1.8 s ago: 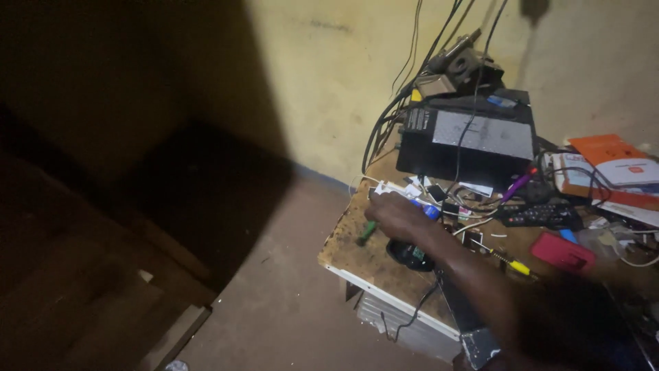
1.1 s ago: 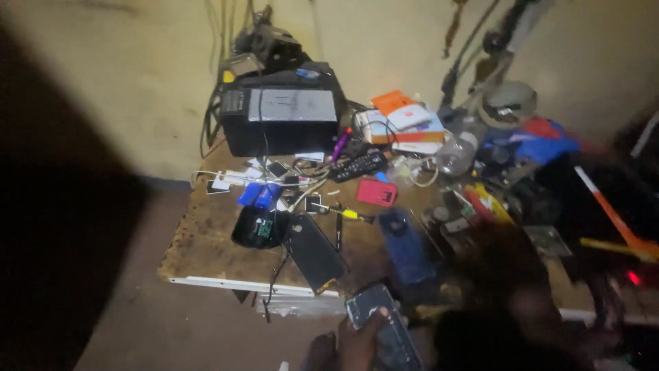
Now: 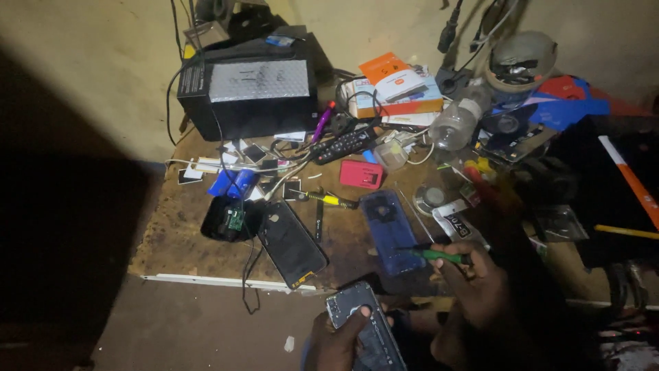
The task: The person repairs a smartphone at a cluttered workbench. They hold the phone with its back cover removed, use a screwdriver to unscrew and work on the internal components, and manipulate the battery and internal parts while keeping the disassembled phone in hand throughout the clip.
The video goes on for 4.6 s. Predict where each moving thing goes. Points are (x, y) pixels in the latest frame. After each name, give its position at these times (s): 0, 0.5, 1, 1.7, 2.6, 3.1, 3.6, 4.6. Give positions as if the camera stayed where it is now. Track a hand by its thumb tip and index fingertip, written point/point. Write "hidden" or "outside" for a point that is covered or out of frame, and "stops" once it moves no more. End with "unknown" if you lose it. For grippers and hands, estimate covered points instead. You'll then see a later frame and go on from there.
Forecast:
green screwdriver: (438, 256) (447, 258) (446, 256) (428, 303) (426, 309) (437, 306) (434, 307) (410, 332)
left hand: (368, 302)/(374, 301) (366, 302)/(376, 303) (367, 301)/(372, 303) (361, 301)/(369, 304) (363, 300)/(360, 299) (367, 303)/(371, 300) (371, 307)/(375, 305) (377, 315)/(356, 315)
right hand: (438, 263)/(443, 255) (448, 262)/(454, 255) (451, 262)/(455, 255) (432, 308)/(435, 297) (430, 312)/(435, 307) (442, 313)/(455, 297) (429, 319)/(441, 306) (462, 366)/(456, 357)

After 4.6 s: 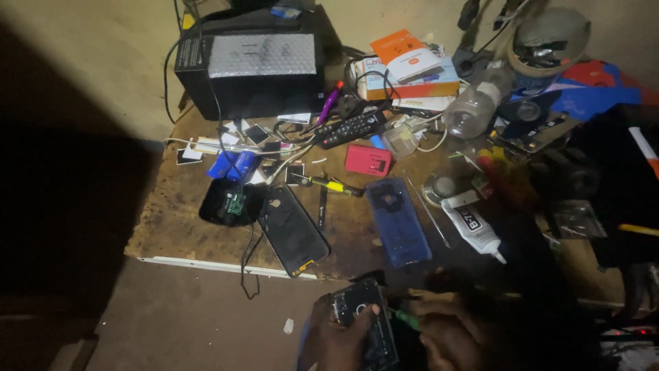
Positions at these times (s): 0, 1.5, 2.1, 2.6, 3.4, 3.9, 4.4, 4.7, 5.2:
smartphone with back cover removed: (368, 326) (368, 329) (361, 325) (358, 325) (360, 329) (360, 328) (351, 320) (347, 317) (346, 312)
green screwdriver: (408, 319) (397, 316) (395, 311) (385, 308) (384, 311) (385, 309) hidden hidden hidden
left hand: (377, 305)/(355, 303) (356, 300)/(356, 297) (349, 291)/(349, 299) (337, 282)/(344, 297) (324, 279)/(363, 293) (324, 279)/(363, 289) (305, 274)/(353, 268) (295, 274)/(350, 266) (301, 287)/(377, 285)
right hand: (458, 354)/(453, 346) (410, 326)/(400, 315) (406, 326)/(402, 323) (389, 313)/(395, 308) (391, 316)/(394, 314) (388, 316)/(392, 306) (416, 313)/(410, 320) (380, 351)/(375, 351) (398, 336)/(391, 335)

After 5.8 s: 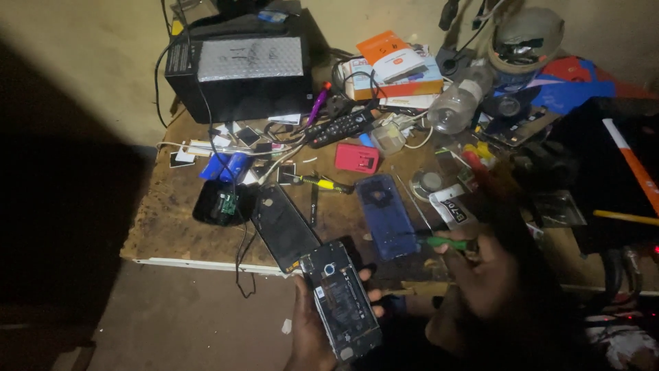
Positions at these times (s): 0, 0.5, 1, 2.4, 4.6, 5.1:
left hand: (296, 277)/(356, 264) (299, 277)/(360, 264) (307, 277)/(363, 266) stops
right hand: (444, 251)/(445, 237) (438, 251)/(441, 240) (441, 250)/(444, 238) (440, 251)/(442, 240) (487, 187)/(492, 184) (484, 191)/(488, 172)

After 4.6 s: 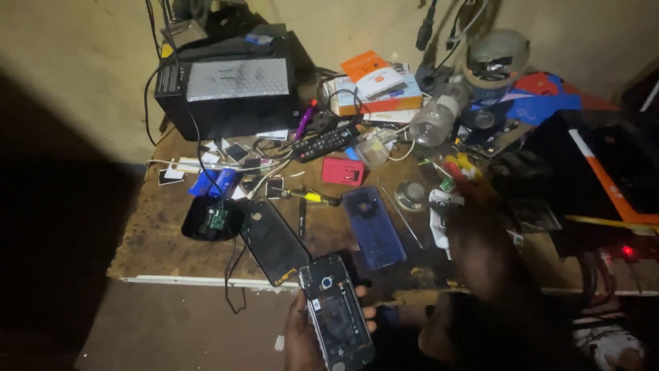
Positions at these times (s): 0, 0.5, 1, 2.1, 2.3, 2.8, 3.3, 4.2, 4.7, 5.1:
green screwdriver: hidden hidden (441, 214) (423, 237) (425, 239) (424, 239) (427, 241) (410, 319) (396, 336) (396, 337)
left hand: (299, 290)/(350, 280) (298, 287)/(352, 279) (301, 288)/(357, 282) (301, 286)/(364, 287) (300, 285)/(364, 285) (300, 286)/(364, 285) (302, 289)/(362, 285) (313, 296)/(356, 277) (316, 296)/(364, 284) (315, 294)/(359, 279)
right hand: (463, 192)/(467, 190) (461, 196)/(464, 178) (447, 214)/(449, 176) (428, 234)/(432, 216) (435, 237)/(440, 229) (423, 240)/(422, 232) (429, 242)/(427, 232) (421, 310)/(407, 307) (413, 316)/(404, 322) (399, 331)/(406, 323)

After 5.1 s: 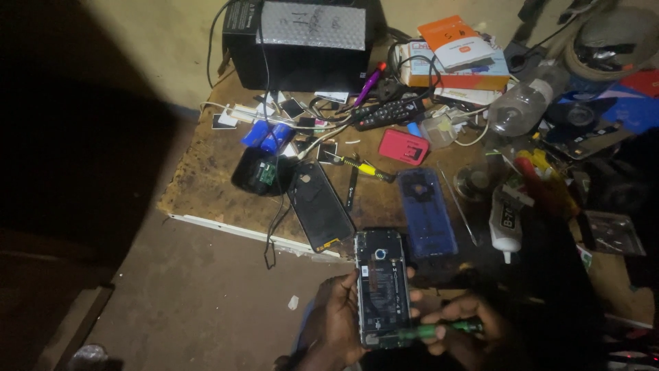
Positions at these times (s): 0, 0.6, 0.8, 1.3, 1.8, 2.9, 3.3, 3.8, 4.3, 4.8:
left hand: (355, 270)/(402, 265) (352, 269)/(413, 276) (357, 271)/(413, 277) (367, 274)/(408, 276) (362, 271)/(406, 275) (345, 268)/(411, 277) (346, 269)/(411, 278) (349, 270)/(411, 278) (341, 271)/(411, 278) (340, 269)/(407, 275)
right hand: (435, 326)/(442, 319) (437, 326)/(439, 320) (426, 330)/(429, 322) (423, 337)/(430, 329) (436, 343)/(442, 328) (437, 341)/(442, 328) (443, 343)/(433, 329) (458, 335)/(442, 330) (389, 351)/(379, 344) (385, 345)/(374, 342)

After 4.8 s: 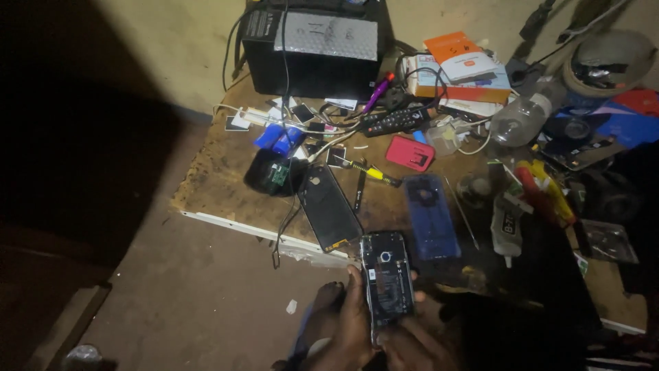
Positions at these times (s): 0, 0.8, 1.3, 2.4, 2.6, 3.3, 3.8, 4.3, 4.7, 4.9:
smartphone with back cover removed: (388, 289) (380, 280) (378, 279) (385, 290) stops
green screwdriver: hidden hidden hidden (457, 331) (447, 324) (437, 324) (427, 333) (425, 334) (425, 337) (425, 340)
left hand: (347, 269)/(412, 276) (340, 269)/(401, 269) (338, 270)/(397, 266) (341, 270)/(410, 270) stops
right hand: (390, 343)/(379, 340) (376, 335)/(375, 337) (377, 337)/(371, 335) (479, 308)/(467, 320) (436, 327)/(462, 310) (423, 327)/(442, 315) (423, 335)/(441, 329) (419, 336)/(438, 329) (415, 340)/(422, 336) (415, 342)/(427, 338)

